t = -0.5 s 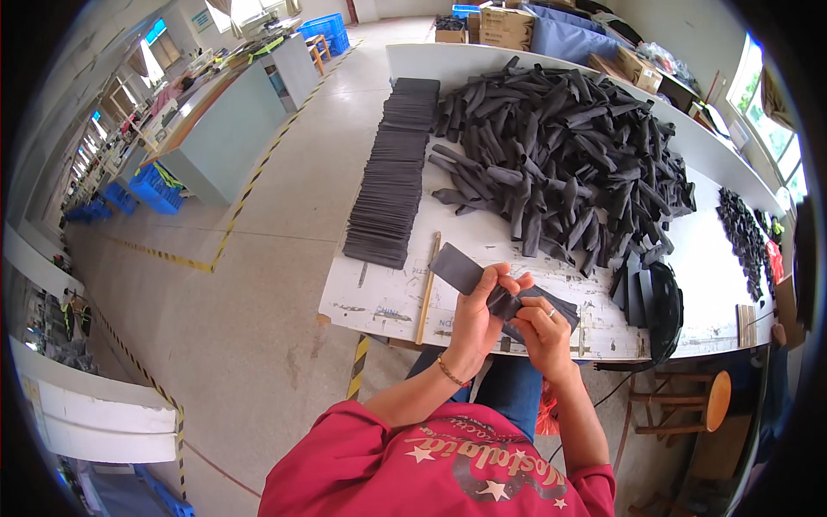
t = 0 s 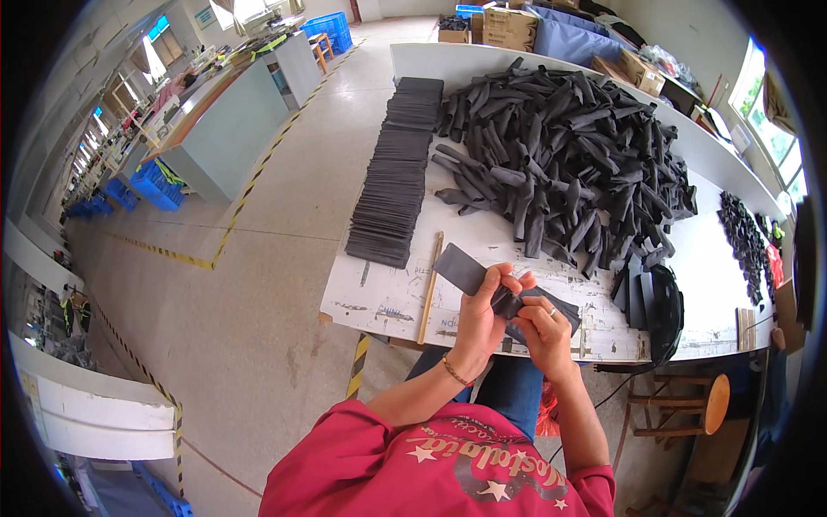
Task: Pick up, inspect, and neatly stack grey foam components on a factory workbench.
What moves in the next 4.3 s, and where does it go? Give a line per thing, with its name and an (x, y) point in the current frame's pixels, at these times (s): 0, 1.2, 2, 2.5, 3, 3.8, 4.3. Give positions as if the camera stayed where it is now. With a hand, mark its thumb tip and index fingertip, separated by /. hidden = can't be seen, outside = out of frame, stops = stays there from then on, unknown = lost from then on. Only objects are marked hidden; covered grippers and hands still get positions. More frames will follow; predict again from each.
flat grey fabric sleeve with insert: (476, 280) (474, 277) (502, 273) (505, 283) (527, 329) (517, 328) (517, 328)
left hand: (492, 271)/(508, 268) (481, 265)/(505, 257) (467, 257)/(489, 253) (485, 275)/(488, 277) (501, 313)/(495, 314) (514, 219)/(503, 220) (509, 224)/(501, 220)
right hand: (518, 320)/(523, 316) (505, 317)/(512, 314) (529, 310)/(538, 305) (532, 324)/(552, 300) (560, 341)/(561, 340) (640, 303)/(643, 301) (636, 304)/(640, 301)

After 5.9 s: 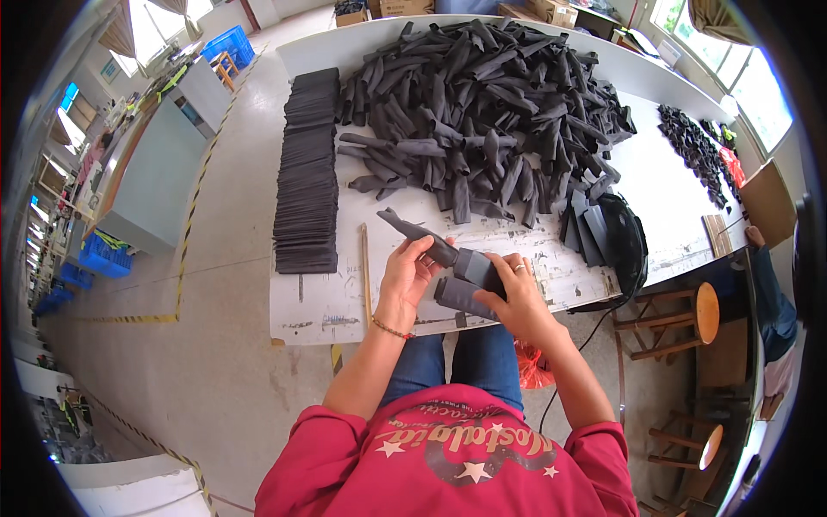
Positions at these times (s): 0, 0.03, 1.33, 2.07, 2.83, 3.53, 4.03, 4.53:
crumpled grey fabric sleeve: (420, 237) (419, 237) (434, 246) (438, 251) (423, 245) (406, 249) (397, 254) (401, 258)
dark flat insert strip: (478, 270) (478, 271) (492, 273) (494, 275) (472, 278) (454, 279) stops
left hand: (427, 236)/(430, 234) (427, 237)/(429, 234) (434, 242)/(439, 240) (436, 244)/(441, 242) (452, 252)/(454, 239) (432, 252)/(453, 248) (420, 246)/(439, 241) (419, 244)/(440, 254)
right hand: (483, 293)/(494, 255) (483, 295)/(493, 256) (483, 282)/(486, 264) (486, 280)/(489, 265) (465, 288)/(476, 261) (454, 298)/(461, 285) (466, 305)/(473, 292) (468, 305)/(476, 300)

